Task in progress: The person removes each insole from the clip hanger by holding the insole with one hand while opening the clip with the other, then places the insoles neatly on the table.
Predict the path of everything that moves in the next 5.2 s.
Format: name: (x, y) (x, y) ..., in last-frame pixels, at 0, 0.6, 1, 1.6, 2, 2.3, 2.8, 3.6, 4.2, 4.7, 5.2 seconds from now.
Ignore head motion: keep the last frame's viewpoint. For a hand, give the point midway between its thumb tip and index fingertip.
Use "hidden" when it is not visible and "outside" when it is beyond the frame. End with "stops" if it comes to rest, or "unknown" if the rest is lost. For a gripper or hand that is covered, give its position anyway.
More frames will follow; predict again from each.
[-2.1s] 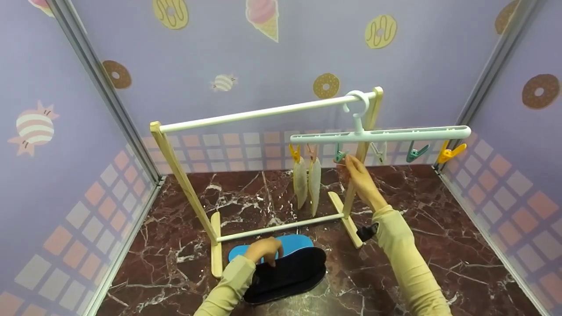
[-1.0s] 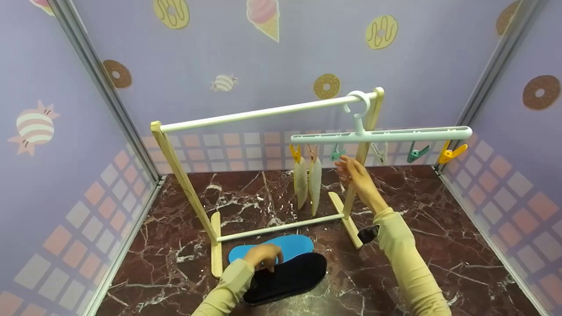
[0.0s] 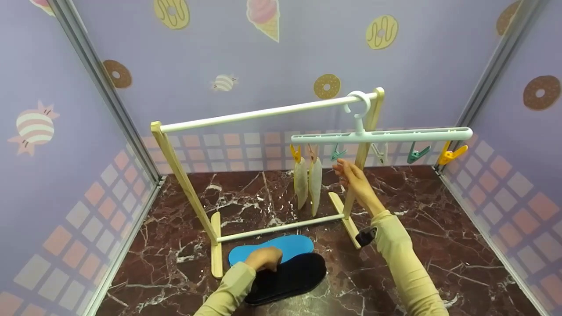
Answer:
left hand: (272, 265) (277, 260) (283, 249) (297, 219) (302, 211) (304, 202) (304, 192) (306, 187) (309, 185) stops
right hand: (338, 158) (335, 159) (333, 160) (331, 161) (329, 160) (327, 160) (324, 159) (317, 155) (315, 154) (314, 150) (311, 151)

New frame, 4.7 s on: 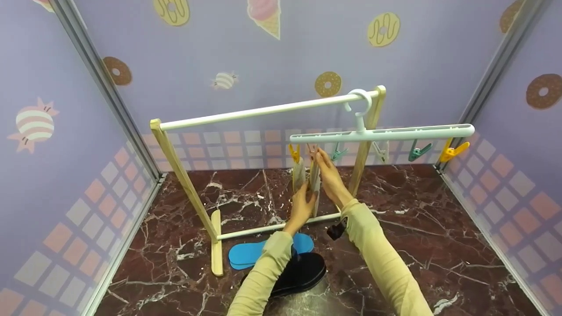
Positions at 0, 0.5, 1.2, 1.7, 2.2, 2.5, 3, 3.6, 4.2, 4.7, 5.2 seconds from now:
left hand: (311, 182) (311, 180) (312, 186) (313, 188) (312, 190) (312, 190) (311, 191) (309, 193) (306, 193) (303, 193) (301, 194)

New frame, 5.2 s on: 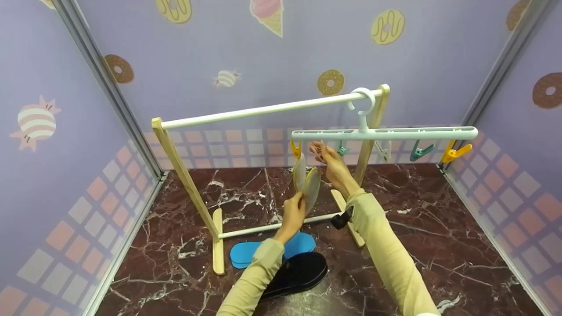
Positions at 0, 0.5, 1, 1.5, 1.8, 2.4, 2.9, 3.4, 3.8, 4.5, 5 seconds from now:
grey insole with yellow edge: (311, 191) (310, 197) (310, 197) (311, 199) (315, 205) (321, 230) (331, 251) (352, 255) (372, 262) (388, 272) (395, 273)
left hand: (303, 194) (302, 196) (302, 193) (303, 192) (309, 195) (323, 216) (337, 234) (352, 240) (372, 244) (392, 250) (395, 254)
right hand: (315, 142) (315, 147) (316, 151) (318, 155) (320, 158) (326, 163) (327, 165) (332, 165) (335, 163) (339, 160) (340, 160)

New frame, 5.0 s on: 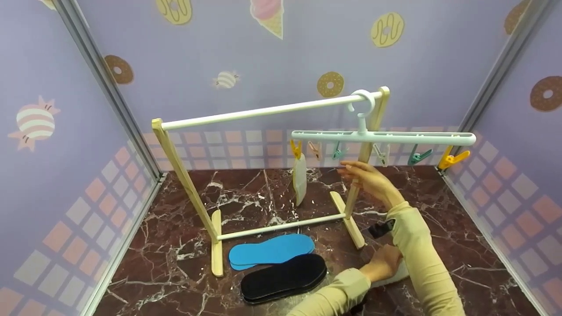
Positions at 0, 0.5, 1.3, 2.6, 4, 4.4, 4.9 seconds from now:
grey insole with yellow edge: (393, 275) (393, 276) (393, 278) (372, 277) stops
right hand: (339, 162) (341, 163) (341, 164) (340, 166) (335, 175) (328, 177) (318, 170)

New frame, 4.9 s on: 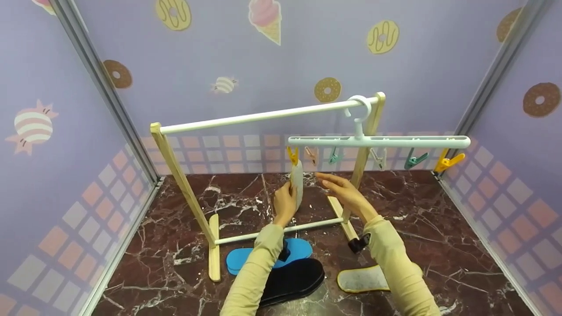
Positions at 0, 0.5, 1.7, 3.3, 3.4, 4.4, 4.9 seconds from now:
grey insole with yellow edge: (297, 185) (299, 195) (309, 210) (298, 212) (297, 211) (291, 207) (296, 209)
pale blue clip hanger: (369, 141) (369, 141) (373, 137) hidden (374, 137) (355, 144) (355, 144)
left hand: (292, 182) (291, 194) (299, 199) (287, 204) (286, 203) (280, 202) (286, 200)
right hand: (316, 175) (306, 165) (298, 154) unknown

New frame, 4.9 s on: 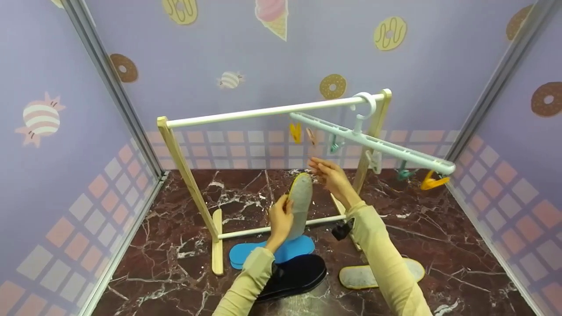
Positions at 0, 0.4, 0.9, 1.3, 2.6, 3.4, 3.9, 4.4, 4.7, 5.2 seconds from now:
grey insole with yellow edge: (299, 205) (301, 206) (304, 207) (312, 208) (351, 232) (379, 247) (389, 255) (390, 260) (388, 263) (388, 270)
left hand: (290, 196) (292, 195) (296, 196) (305, 199) (346, 215) (380, 228) (395, 235) (398, 241) (398, 242) (397, 247)
right hand: (312, 158) (320, 163) (325, 171) (336, 180) (412, 215) (437, 230) (441, 236) (444, 238) (447, 241) (448, 244)

